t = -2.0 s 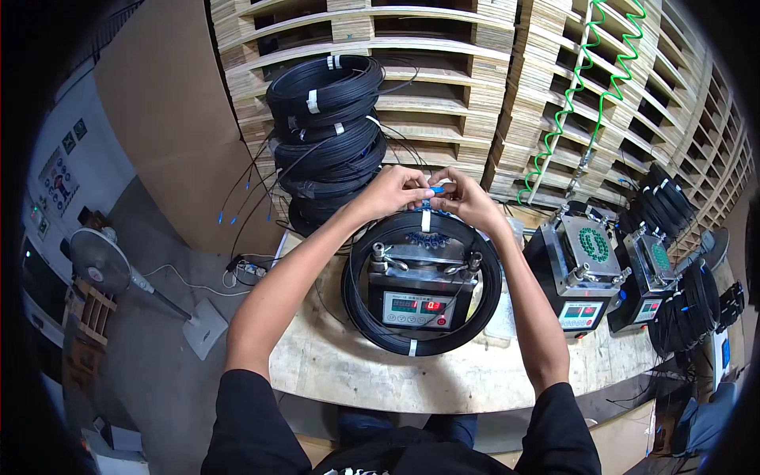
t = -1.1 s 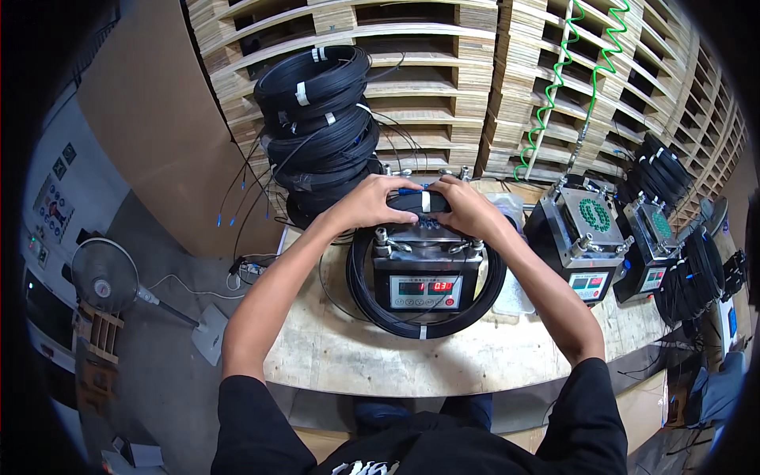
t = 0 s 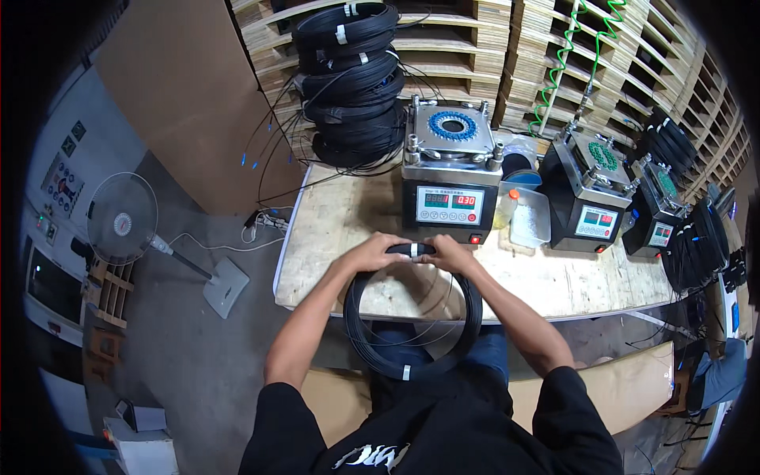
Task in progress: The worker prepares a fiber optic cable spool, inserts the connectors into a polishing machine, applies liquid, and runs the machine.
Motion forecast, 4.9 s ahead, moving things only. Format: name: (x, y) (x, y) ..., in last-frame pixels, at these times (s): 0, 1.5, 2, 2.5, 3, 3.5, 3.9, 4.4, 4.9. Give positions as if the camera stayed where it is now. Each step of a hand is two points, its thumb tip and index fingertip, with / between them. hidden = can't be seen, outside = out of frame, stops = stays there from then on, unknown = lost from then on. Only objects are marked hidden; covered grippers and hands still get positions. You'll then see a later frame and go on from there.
square metal fixture plate with blue ring: (452, 127) (452, 127) (452, 127) (459, 112) (448, 62) (421, 76) (416, 85) (425, 84) (420, 90)
left hand: (407, 259)/(411, 243) (396, 257)/(392, 243) (385, 183)/(385, 185) (415, 124)/(412, 121) (417, 106)/(413, 103) (404, 118)/(400, 124) (402, 129)/(401, 131) (399, 130)/(397, 130) (389, 127)/(385, 132)
right hand: (417, 260)/(422, 248) (484, 248)/(483, 245) (516, 191)/(518, 188) (483, 121)/(480, 126) (462, 46)/(458, 55) (440, 75)/(440, 58) (439, 88)/(431, 63) (433, 99)/(423, 72) (583, 103)/(585, 99)

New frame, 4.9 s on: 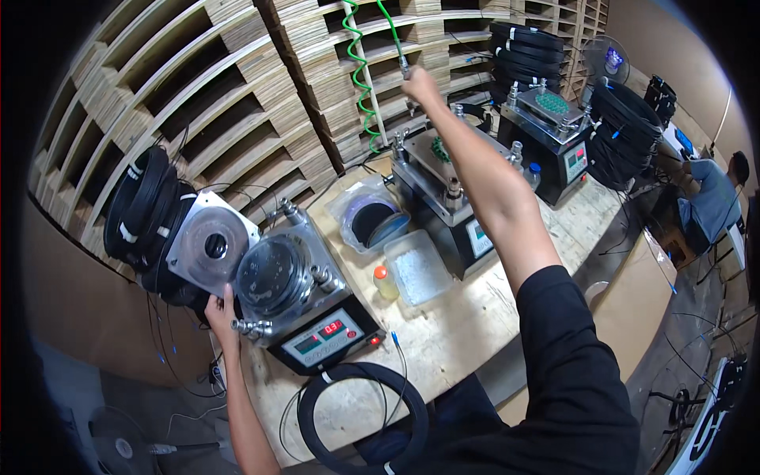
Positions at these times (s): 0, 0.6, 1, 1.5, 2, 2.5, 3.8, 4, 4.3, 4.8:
square metal fixture plate with blue ring: (214, 245) (205, 259) (217, 243) (222, 233) (222, 234) (220, 236) (225, 230) (221, 239) (214, 240) (205, 251)
metal spray gun on green hose: (410, 89) (394, 95) (332, 128) (207, 334) (204, 326) (161, 324) (199, 274) (211, 298) (271, 277) (350, 314)
left hand: (225, 287)/(228, 288) (225, 295)/(227, 295) (231, 284)/(232, 284) (233, 276)/(236, 281) (235, 278)/(238, 283) (235, 281)/(236, 281) (235, 278)/(238, 278) (235, 281)/(236, 280) (233, 281)/(226, 276) (280, 295)/(271, 270)
right hand: (399, 88)/(400, 81) (397, 96)/(404, 86) (335, 102)/(338, 105) (240, 253)/(233, 220) (240, 247)/(228, 221) (194, 246)/(188, 224) (229, 219)/(226, 204) (243, 221)/(239, 204) (298, 202)/(292, 184) (356, 258)/(354, 246)

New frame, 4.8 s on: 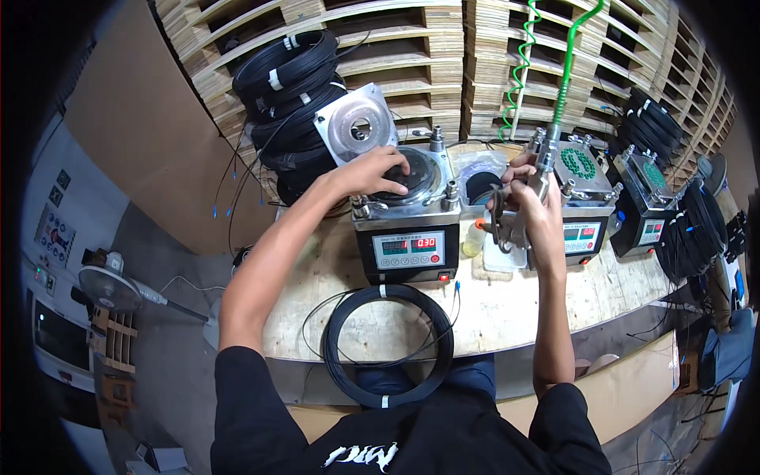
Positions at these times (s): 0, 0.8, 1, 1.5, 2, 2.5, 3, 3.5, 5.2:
metal spray gun on green hose: (520, 202) (455, 178) (430, 151) (468, 159) (442, 141) (514, 161) (561, 150) (561, 146) (555, 109)
dark round polishing pad: (404, 172) (380, 140) (379, 139) (376, 139) (370, 143) (405, 170) stops
left hand: (407, 193)/(408, 171) (375, 165)/(377, 144) (375, 166)/(374, 149) (367, 160)/(364, 147) (363, 159)/(359, 146) (382, 186)/(394, 168) (383, 194)/(394, 174) (392, 197)/(400, 164) (333, 146)/(313, 145)
right hand: (517, 182)/(517, 176) (444, 166)/(445, 144) (424, 140)/(428, 124) (464, 145)/(464, 130) (444, 119)/(447, 107) (511, 139)/(509, 128) (564, 125)/(558, 112) (560, 120)/(555, 108) (487, 235)/(497, 214)

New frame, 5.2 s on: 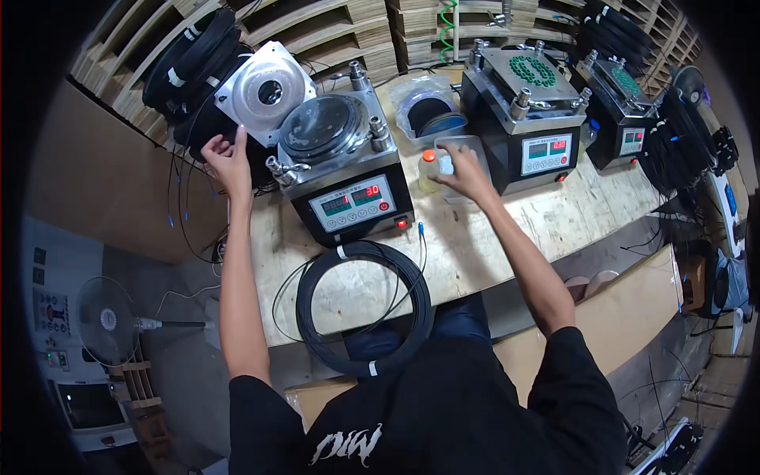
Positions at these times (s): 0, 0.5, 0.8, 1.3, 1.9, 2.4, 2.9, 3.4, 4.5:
square metal fixture plate with blue ring: (267, 93) (268, 98) (269, 97) (274, 95) (268, 100) (267, 94) (263, 103) (269, 99) (313, 117)
small bottle with orange cap: (429, 171) (419, 161) (338, 92) (279, 115) (365, 98) (426, 168) (420, 183) stops
left hand: (237, 129)/(220, 136) (272, 144)/(272, 145) (271, 137)/(269, 134) (275, 136)/(273, 135) (270, 139)/(271, 138) (267, 136)/(270, 136) (268, 141)/(269, 139) (277, 140)/(271, 146) (276, 151)/(278, 136)
right hand: (431, 171)/(437, 145) (419, 170)/(430, 145) (379, 102)/(362, 71) (308, 87)/(304, 85) (377, 107)/(385, 91) (420, 185)/(431, 156) (364, 87)/(367, 78) (232, 75)/(252, 76) (358, 103)/(354, 78)

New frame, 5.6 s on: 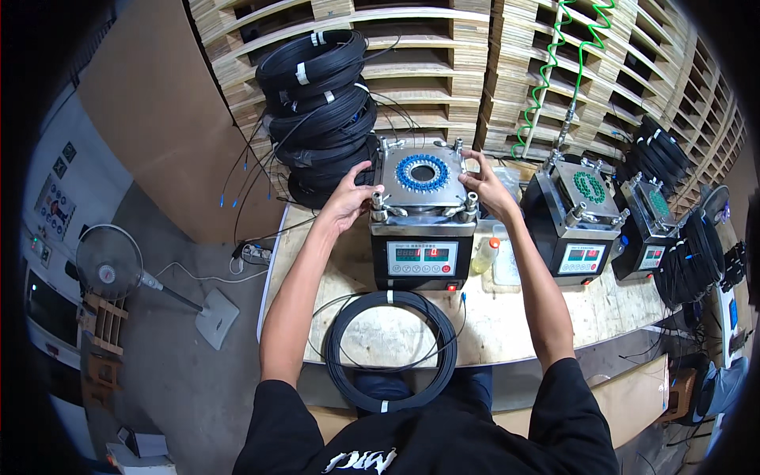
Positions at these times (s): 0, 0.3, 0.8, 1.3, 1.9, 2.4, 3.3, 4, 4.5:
black fiber optic cable coil with blue connectors: (391, 350) (391, 350) (390, 351) (390, 360) (391, 360) (391, 361) (396, 358) (410, 357) (426, 357)
left hand: (381, 188)/(369, 166) (362, 201)/(363, 188) (349, 297)/(349, 296) (342, 314)/(349, 298) (325, 332)/(324, 306) (276, 333)/(278, 327) (412, 312)/(415, 297) (407, 313)/(414, 318) (446, 328)/(450, 333)
right hand: (458, 177)/(459, 156) (474, 194)/(480, 184) (447, 305)/(450, 303) (451, 314)/(443, 304) (452, 320)/(444, 293) (453, 316)/(448, 312) (419, 315)/(413, 315) (451, 325)/(440, 320) (507, 257)/(506, 256)

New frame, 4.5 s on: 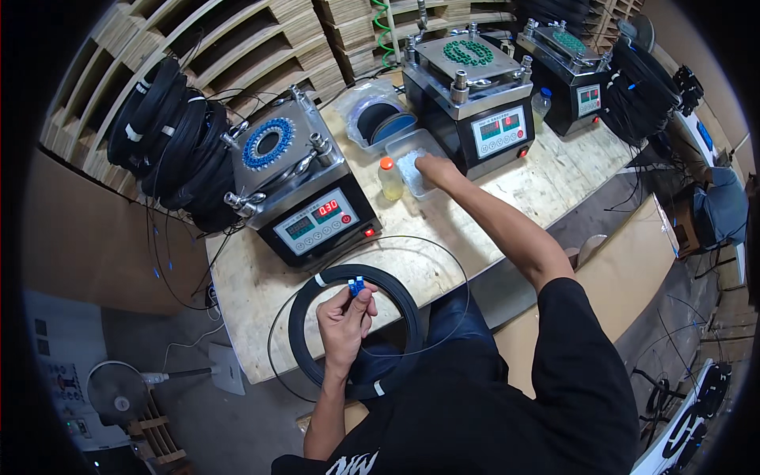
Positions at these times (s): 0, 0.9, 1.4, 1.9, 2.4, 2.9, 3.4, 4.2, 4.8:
black fiber optic cable coil with blue connectors: (355, 331) (339, 339) (333, 341) (330, 345) (331, 344) (334, 343) (339, 340) (340, 336) (333, 341)
tiny white dust cap: hidden (419, 161) (375, 264) (370, 271) (370, 279) (374, 279) stops
left hand: (361, 291)/(372, 291) (376, 294)/(387, 293) (364, 280)/(381, 286) (368, 298)/(380, 307) (376, 300)/(382, 317) (378, 301)/(387, 303) (383, 299)/(389, 299) (383, 298)/(387, 320) (386, 298)/(393, 301)
right hand: (422, 170)/(420, 169) (423, 164)/(421, 163) (384, 269)/(380, 262) (378, 269)/(370, 260) (379, 276)/(371, 268) (384, 279)/(377, 270) (392, 288)/(381, 278) (430, 175)/(428, 174) (395, 250)/(388, 245)

